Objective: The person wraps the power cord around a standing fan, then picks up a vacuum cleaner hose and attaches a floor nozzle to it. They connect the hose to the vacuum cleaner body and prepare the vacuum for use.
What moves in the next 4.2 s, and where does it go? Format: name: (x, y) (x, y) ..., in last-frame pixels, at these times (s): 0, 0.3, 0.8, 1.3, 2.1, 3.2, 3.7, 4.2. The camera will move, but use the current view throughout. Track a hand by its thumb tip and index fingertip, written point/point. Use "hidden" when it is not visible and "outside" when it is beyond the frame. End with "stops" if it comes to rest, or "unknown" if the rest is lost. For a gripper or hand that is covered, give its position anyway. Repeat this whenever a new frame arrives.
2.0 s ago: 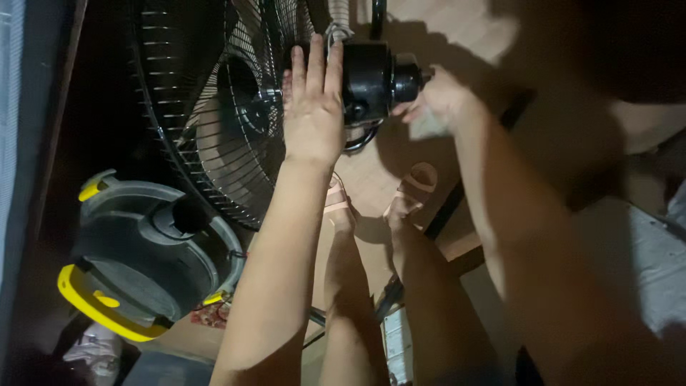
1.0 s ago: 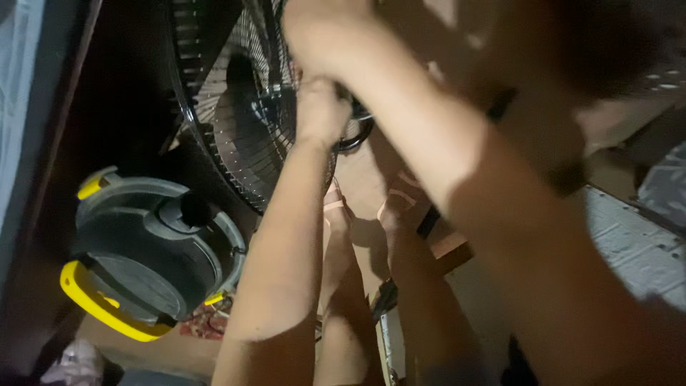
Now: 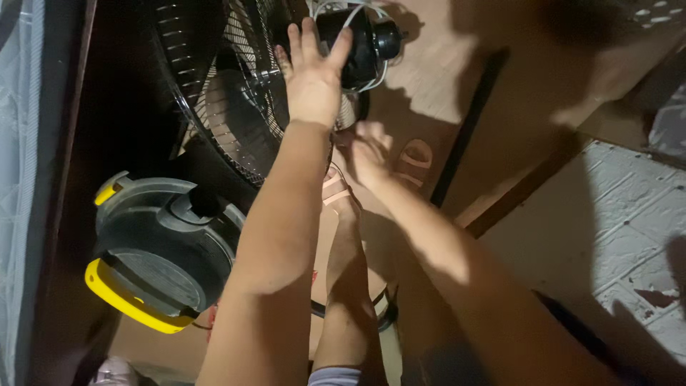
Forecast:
black metal floor fan: (268, 75) (267, 73) (245, 60) (240, 63) (232, 67) (249, 72) stops
white fan power cord: (352, 17) (380, 72) (332, 92) (318, 93) (323, 68) (337, 43) stops
left hand: (325, 66)/(341, 26) (321, 33)/(320, 7) (317, 3)/outside unknown
right hand: (342, 143)/(345, 138) (370, 111)/(363, 105) (364, 90)/(361, 86) (381, 29)/(373, 30) outside/(353, 3) (355, 5)/(347, 1) (370, 14)/(364, 12) outside

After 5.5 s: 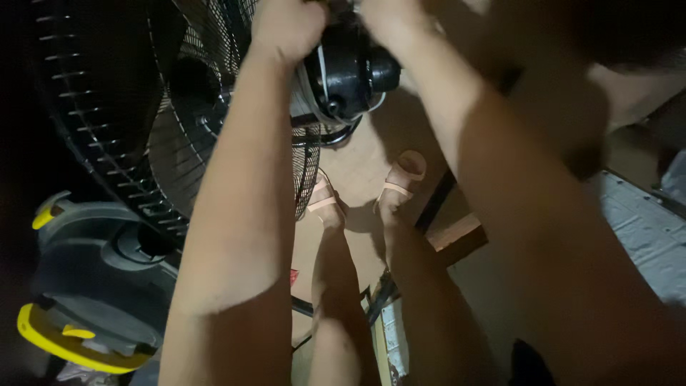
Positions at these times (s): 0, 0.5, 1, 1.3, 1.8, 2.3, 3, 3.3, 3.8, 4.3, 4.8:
black metal floor fan: (220, 107) (246, 90) (264, 68) (272, 64) (282, 75) (322, 58) (323, 75) (372, 34) (419, 15) outside outside
white fan power cord: (322, 70) (312, 57) stops
left hand: (325, 4)/outside (283, 116)/(279, 67) (157, 175)/(41, 148) (157, 166)/(88, 130) (174, 182)/(137, 155) (242, 222)/(169, 180) outside (352, 352)/(256, 244) (441, 138)/(349, 110) (212, 206)/(178, 180) outside/(144, 384)

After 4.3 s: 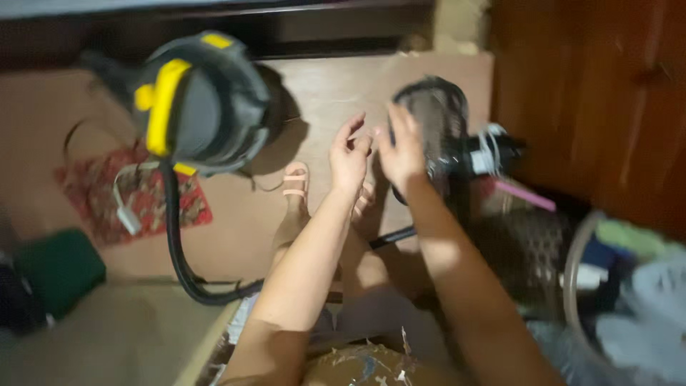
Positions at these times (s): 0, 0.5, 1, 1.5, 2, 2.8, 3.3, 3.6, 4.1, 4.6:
black vacuum wand with hose and floor nozzle: (381, 241) (381, 241) (381, 241) (381, 241) (381, 241) (381, 241) (381, 241) (381, 241) (302, 254) (165, 263)
left hand: (369, 137)/(363, 118) (203, 172)/(191, 161) (132, 232)/(124, 229) (143, 208)/(137, 204) (178, 145)/(170, 145) (319, 263)/(318, 264) (349, 240)/(349, 232) (365, 252)/(363, 240) (344, 256)/(333, 250) (263, 248)/(246, 238)
right hand: (379, 130)/(391, 105) (220, 181)/(212, 159) (130, 243)/(112, 232) (141, 208)/(122, 207) (192, 132)/(166, 115) (319, 249)/(308, 274) (332, 256)/(335, 257) (345, 238)/(335, 252) (294, 260)/(265, 271) (143, 265)/(78, 281)

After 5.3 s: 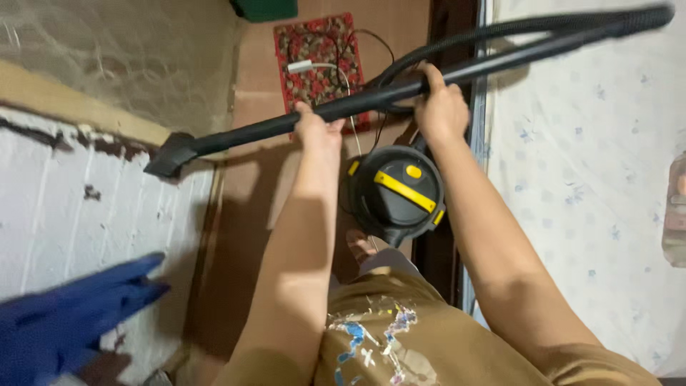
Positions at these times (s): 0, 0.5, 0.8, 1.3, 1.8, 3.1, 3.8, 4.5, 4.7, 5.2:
black vacuum wand with hose and floor nozzle: (364, 102) (350, 46) (364, 32) (410, 82) (395, 20) outside (346, 8) (374, 47) (379, 61) (375, 63)
left hand: (298, 104)/(309, 111) (331, 4)/(329, 16) (374, 38)/(376, 50) (405, 37)/(409, 58) (409, 28)/(412, 49) (401, 4)/(398, 14) (355, 54)/(346, 34) (368, 94)/(363, 69) (374, 106)/(365, 80) (362, 114)/(358, 83)
right hand: (421, 102)/(428, 68) (373, 98)/(404, 88) (366, 81)/(396, 83) (416, 108)/(439, 92) (407, 67)/(431, 67) outside (333, 46)/(355, 25) (352, 109)/(368, 103) (377, 154)/(411, 135) (371, 184)/(405, 176)

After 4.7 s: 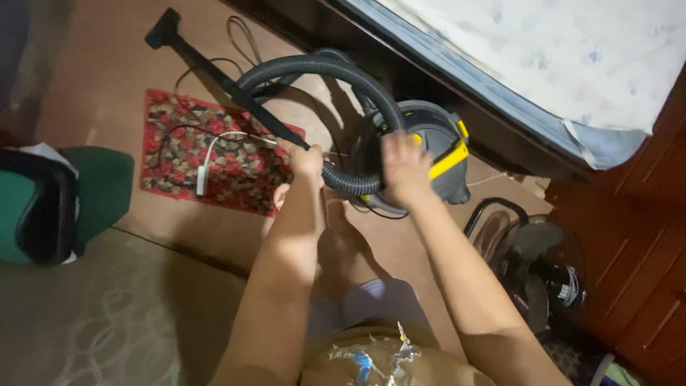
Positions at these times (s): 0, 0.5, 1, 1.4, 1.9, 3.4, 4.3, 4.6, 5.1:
black vacuum wand with hose and floor nozzle: (252, 105) (248, 107) (234, 100) (206, 88) (163, 103) (28, 111) (14, 118) (16, 133) (51, 102)
left hand: (316, 148)/(276, 140) (316, 162)/(275, 148) (302, 144)/(262, 133) (243, 132)/(250, 108) (213, 118)/(220, 114) (101, 116)/(111, 108) (69, 131)/(89, 120) (72, 151)/(74, 141) (110, 120)/(114, 115)
right hand: (393, 188)/(389, 136) (398, 186)/(407, 143) (385, 126)/(386, 91) (227, 143)/(226, 121) (206, 129)/(203, 120) (69, 124)/(59, 108) (56, 140)/(59, 135) (61, 163)/(64, 151) (107, 128)/(102, 112)

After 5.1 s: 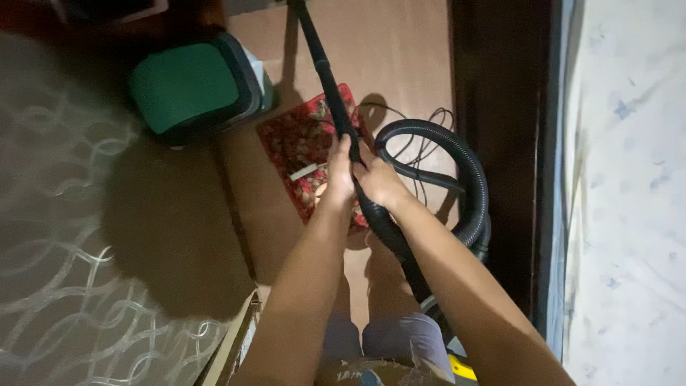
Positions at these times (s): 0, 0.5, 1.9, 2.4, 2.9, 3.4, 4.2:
black vacuum wand with hose and floor nozzle: (332, 94) (406, 98) (482, 76) (508, 102) (521, 117) (517, 103) (451, 69)
left hand: (345, 137)/(342, 125) (414, 132)/(400, 116) (494, 90)/(484, 90) (523, 127)/(512, 123) (539, 145)/(526, 145) (536, 137)/(525, 114) (437, 97)/(441, 83)
right hand: (357, 166)/(358, 143) (427, 165)/(431, 143) (511, 117)/(503, 97) (531, 156)/(526, 135) (544, 176)/(542, 151) (536, 167)/(540, 147) (451, 102)/(443, 96)

